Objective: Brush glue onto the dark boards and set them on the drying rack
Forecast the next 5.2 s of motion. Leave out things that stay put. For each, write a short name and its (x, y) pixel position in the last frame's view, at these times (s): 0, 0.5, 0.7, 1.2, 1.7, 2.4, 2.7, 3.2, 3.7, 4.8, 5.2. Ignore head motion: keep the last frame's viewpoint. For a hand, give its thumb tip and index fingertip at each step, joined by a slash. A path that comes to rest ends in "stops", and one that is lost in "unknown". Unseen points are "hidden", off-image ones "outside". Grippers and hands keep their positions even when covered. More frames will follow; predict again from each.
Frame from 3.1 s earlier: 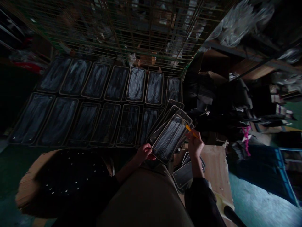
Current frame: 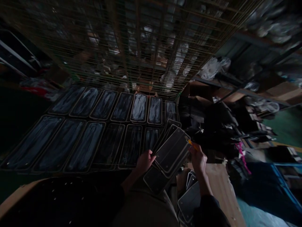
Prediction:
orange-handled glue brush: (192, 144) (184, 157) (176, 169) (186, 147) (180, 145) (178, 149) (173, 155) (188, 135) (179, 148) (190, 151) (175, 172)
right hand: (193, 147)/(192, 143) (186, 162)/(182, 157) (180, 174)/(175, 170) (191, 149)/(188, 147) (183, 150)/(180, 147) (183, 152)/(181, 151) (180, 154)/(178, 153) (190, 136)/(188, 134) (183, 149)/(181, 148) (192, 156)/(190, 151) (178, 179)/(174, 174)

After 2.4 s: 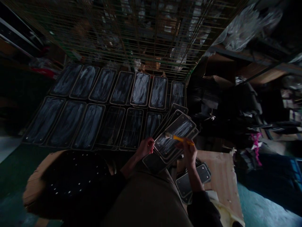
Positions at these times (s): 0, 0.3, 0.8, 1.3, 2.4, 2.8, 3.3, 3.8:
orange-handled glue brush: (179, 139) (173, 144) (194, 123) (180, 137) (194, 141) (173, 161) (167, 157) (179, 143)
right hand: (185, 142)/(182, 140) (181, 144)/(179, 142) (196, 125)/(194, 123) (185, 139)/(183, 137) (194, 147)/(193, 141) (174, 169)/(172, 162) (174, 160)/(171, 157) (185, 146)/(183, 144)

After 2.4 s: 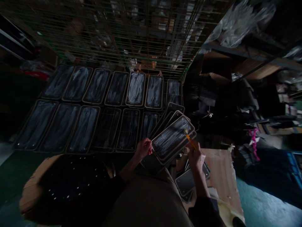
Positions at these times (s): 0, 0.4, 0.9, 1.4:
orange-handled glue brush: (191, 140) (170, 161) (164, 157) (175, 143)
right hand: (191, 146)/(190, 140) (171, 169)/(169, 163) (170, 160)/(168, 158) (181, 146)/(179, 143)

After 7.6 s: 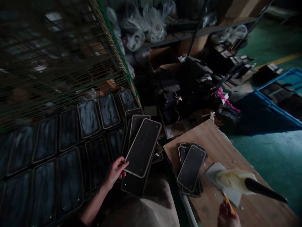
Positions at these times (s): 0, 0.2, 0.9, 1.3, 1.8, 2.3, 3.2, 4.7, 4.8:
orange-handled glue brush: hidden (213, 171) (144, 132) (139, 145) (131, 184) (140, 129) (134, 130) (143, 151) (142, 146)
dark rectangular board: (143, 148) (139, 148) (137, 149) (136, 149) (136, 147) stops
left hand: (129, 162)/(125, 165) (124, 165)/(121, 167) (121, 170)/(119, 172) (121, 170)/(120, 173) (121, 170)/(120, 172) (121, 169)/(120, 172) (120, 170)/(120, 171) stops

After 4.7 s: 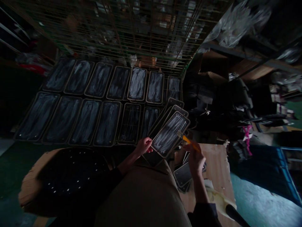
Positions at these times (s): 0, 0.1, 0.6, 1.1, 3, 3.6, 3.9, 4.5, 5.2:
orange-handled glue brush: (189, 141) (189, 137) (190, 129) (195, 128) (177, 141) (133, 114) (129, 138) (121, 124) (176, 129)
dark rectangular board: (170, 134) (170, 134) (171, 135) (171, 134) (130, 126) stops
left hand: (153, 142)/(153, 143) (153, 142)/(153, 142) (155, 143)/(153, 142) (154, 142)/(153, 141) (117, 145)/(117, 146) (117, 146)/(117, 146) (116, 144)/(117, 145) (116, 145)/(118, 146) (139, 156)/(138, 156)
right hand: (192, 145)/(190, 141) (192, 142)/(190, 138) (193, 130)/(192, 128) (196, 130)/(196, 128) (181, 146)/(182, 141) (134, 116)/(132, 115) (131, 142)/(128, 139) (121, 128)/(120, 125) (177, 132)/(177, 128)

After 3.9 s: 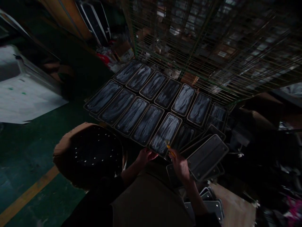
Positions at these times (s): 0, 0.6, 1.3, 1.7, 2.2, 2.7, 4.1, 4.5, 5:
orange-handled glue brush: (171, 150) (167, 133) (223, 166) (236, 153) (223, 178) (222, 172) (207, 173) (229, 164) (210, 185)
left hand: (155, 149)/(154, 150) (153, 150)/(152, 150) (173, 173)/(170, 171) (196, 165)/(192, 158) (193, 163)/(189, 162) (192, 161)/(189, 162) stops
right hand: (172, 155)/(168, 150) (167, 137)/(165, 134) (226, 171)/(224, 165) (237, 159)/(233, 154) (228, 187)/(222, 177) (224, 181)/(219, 172) (211, 182)/(204, 174) (232, 170)/(227, 165) (219, 194)/(213, 188)

